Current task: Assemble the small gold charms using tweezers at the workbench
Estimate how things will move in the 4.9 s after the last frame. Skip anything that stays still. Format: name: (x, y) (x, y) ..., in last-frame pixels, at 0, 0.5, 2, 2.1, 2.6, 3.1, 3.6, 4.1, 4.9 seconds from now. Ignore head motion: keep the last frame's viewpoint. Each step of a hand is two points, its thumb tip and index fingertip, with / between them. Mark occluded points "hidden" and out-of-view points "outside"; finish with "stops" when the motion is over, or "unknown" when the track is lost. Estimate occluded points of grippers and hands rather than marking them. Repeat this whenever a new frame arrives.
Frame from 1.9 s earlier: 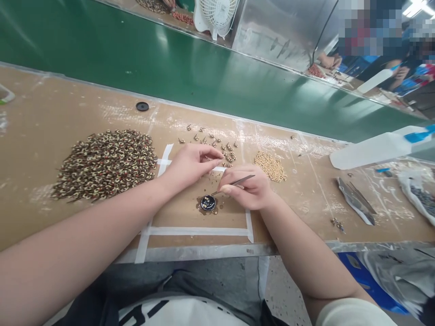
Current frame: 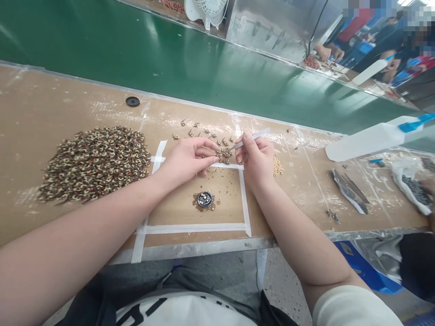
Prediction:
metal tweezers: (247, 139) (247, 140) (251, 139) (250, 139) (256, 128) (258, 128) (268, 128) (259, 135) (260, 139)
left hand: (219, 159)/(217, 152) (219, 159)/(218, 153) (220, 157)/(216, 148) (221, 158)/(217, 149) (221, 156)/(221, 150) (216, 151)/(217, 147) (218, 156)/(217, 151) (209, 158)/(210, 162) (226, 147)/(219, 162)
right hand: (244, 129)/(237, 145) (243, 129)/(237, 147) (247, 129)/(237, 147) (249, 127)/(238, 144) (266, 113)/(251, 128) (256, 118)/(250, 128) (261, 121)/(261, 139) (254, 130)/(259, 144) (253, 138)/(242, 147)

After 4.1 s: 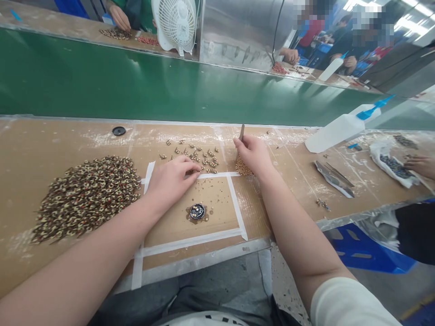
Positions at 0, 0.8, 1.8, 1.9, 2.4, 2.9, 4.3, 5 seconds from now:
metal tweezers: (240, 143) (234, 150) (240, 143) (240, 143) (237, 145) stops
small gold charm: (200, 171) (206, 166) (208, 166) hidden hidden hidden hidden hidden
left hand: (197, 172)/(199, 175) (207, 162)/(205, 175) (205, 164)/(204, 165) (202, 160)/(200, 155) (169, 138)/(167, 134) (168, 155)/(172, 153) (168, 153)/(170, 152) (193, 155)/(193, 165)
right hand: (235, 140)/(242, 151) (227, 151)/(221, 159) (237, 138)/(228, 148) (238, 139)/(228, 148) (233, 141)/(225, 151) (233, 141)/(225, 151) (232, 142)/(224, 152) (231, 144)/(224, 155)

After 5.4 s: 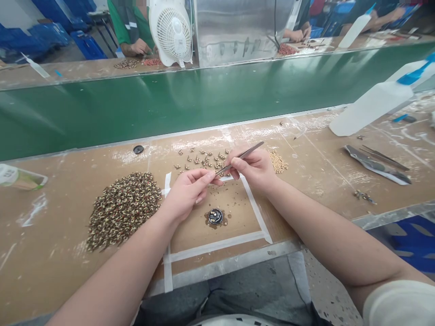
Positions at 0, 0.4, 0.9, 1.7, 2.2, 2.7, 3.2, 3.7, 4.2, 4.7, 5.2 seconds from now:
metal tweezers: (240, 158) (240, 155) (238, 156) (234, 163) (222, 191) (221, 194) (225, 184) (223, 187) (221, 191) stops
left hand: (218, 171)/(217, 180) (219, 171)/(217, 182) (220, 172)/(217, 183) (152, 175)/(149, 178) (153, 175)/(149, 176) (149, 172)/(151, 171) (150, 172)/(149, 171) (152, 172)/(149, 173) (149, 174)/(149, 173) (147, 166)/(151, 164) (185, 170)/(186, 167)
right hand: (230, 160)/(227, 168) (232, 154)/(227, 163) (231, 154)/(228, 164) (226, 165)/(226, 176) (215, 210)/(221, 210) (214, 214)/(218, 215) (217, 196)/(219, 199) (214, 201)/(219, 203) (213, 207)/(221, 208) stops

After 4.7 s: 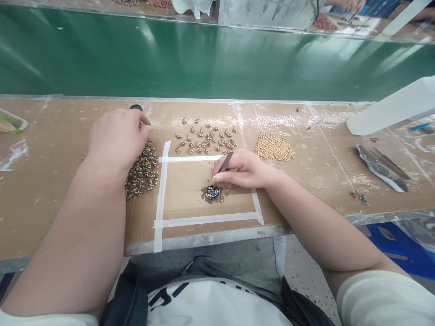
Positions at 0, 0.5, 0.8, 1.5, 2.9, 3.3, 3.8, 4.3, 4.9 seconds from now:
metal tweezers: (224, 168) (225, 165) (224, 166) (251, 131) (254, 126) (255, 123) (254, 123) (258, 125) (251, 126)
small gold charm: hidden (187, 134) (190, 131) (215, 145) (225, 150) (223, 150) (215, 164) (206, 179) (206, 179)
left hand: (143, 127)/(148, 127) (187, 137)/(189, 134) (191, 136)/(189, 128) (218, 146)/(214, 138) (224, 151)/(220, 146) (223, 152)/(222, 148) (204, 147)/(201, 144) (201, 132)/(199, 140) (220, 146)/(221, 155)
right hand: (213, 183)/(221, 185) (213, 182)/(222, 184) (212, 184)/(222, 186) (262, 106)/(250, 125) (261, 109)/(249, 131) (267, 99)/(252, 124) (265, 104)/(251, 123) (270, 105)/(253, 129) (256, 107)/(245, 129)

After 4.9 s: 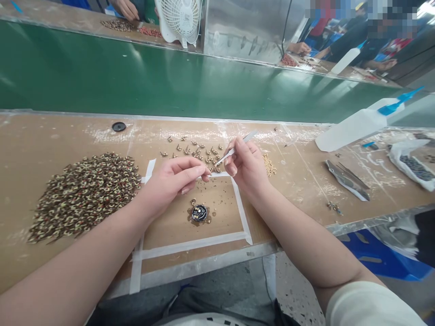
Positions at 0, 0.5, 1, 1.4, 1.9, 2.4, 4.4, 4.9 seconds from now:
metal tweezers: (235, 149) (236, 149) (230, 152) (221, 161) (216, 180) (212, 190) hidden hidden
small gold charm: (192, 201) (192, 201) (192, 201) (195, 202) (195, 195) (195, 190) hidden hidden
left hand: (206, 168)/(207, 176) (203, 186)/(197, 191) (197, 196)/(198, 196) (192, 201)/(194, 201) (190, 194)/(189, 195) (192, 190)/(192, 190) unknown
right hand: (238, 133)/(230, 151) (232, 135)/(227, 153) (224, 142)/(220, 158) (213, 156)/(211, 169) (205, 189)/(208, 194) (201, 205)/(208, 205) unknown

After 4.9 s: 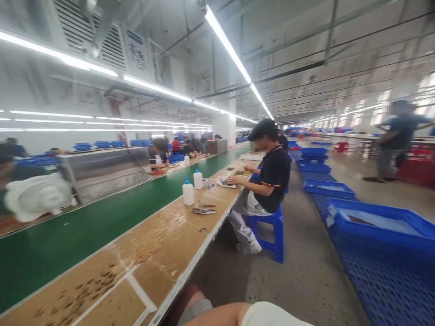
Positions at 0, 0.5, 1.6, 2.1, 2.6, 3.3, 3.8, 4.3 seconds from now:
metal tweezers: hidden hidden (107, 252) (102, 257) (99, 264) (102, 265) (108, 262) (108, 263)

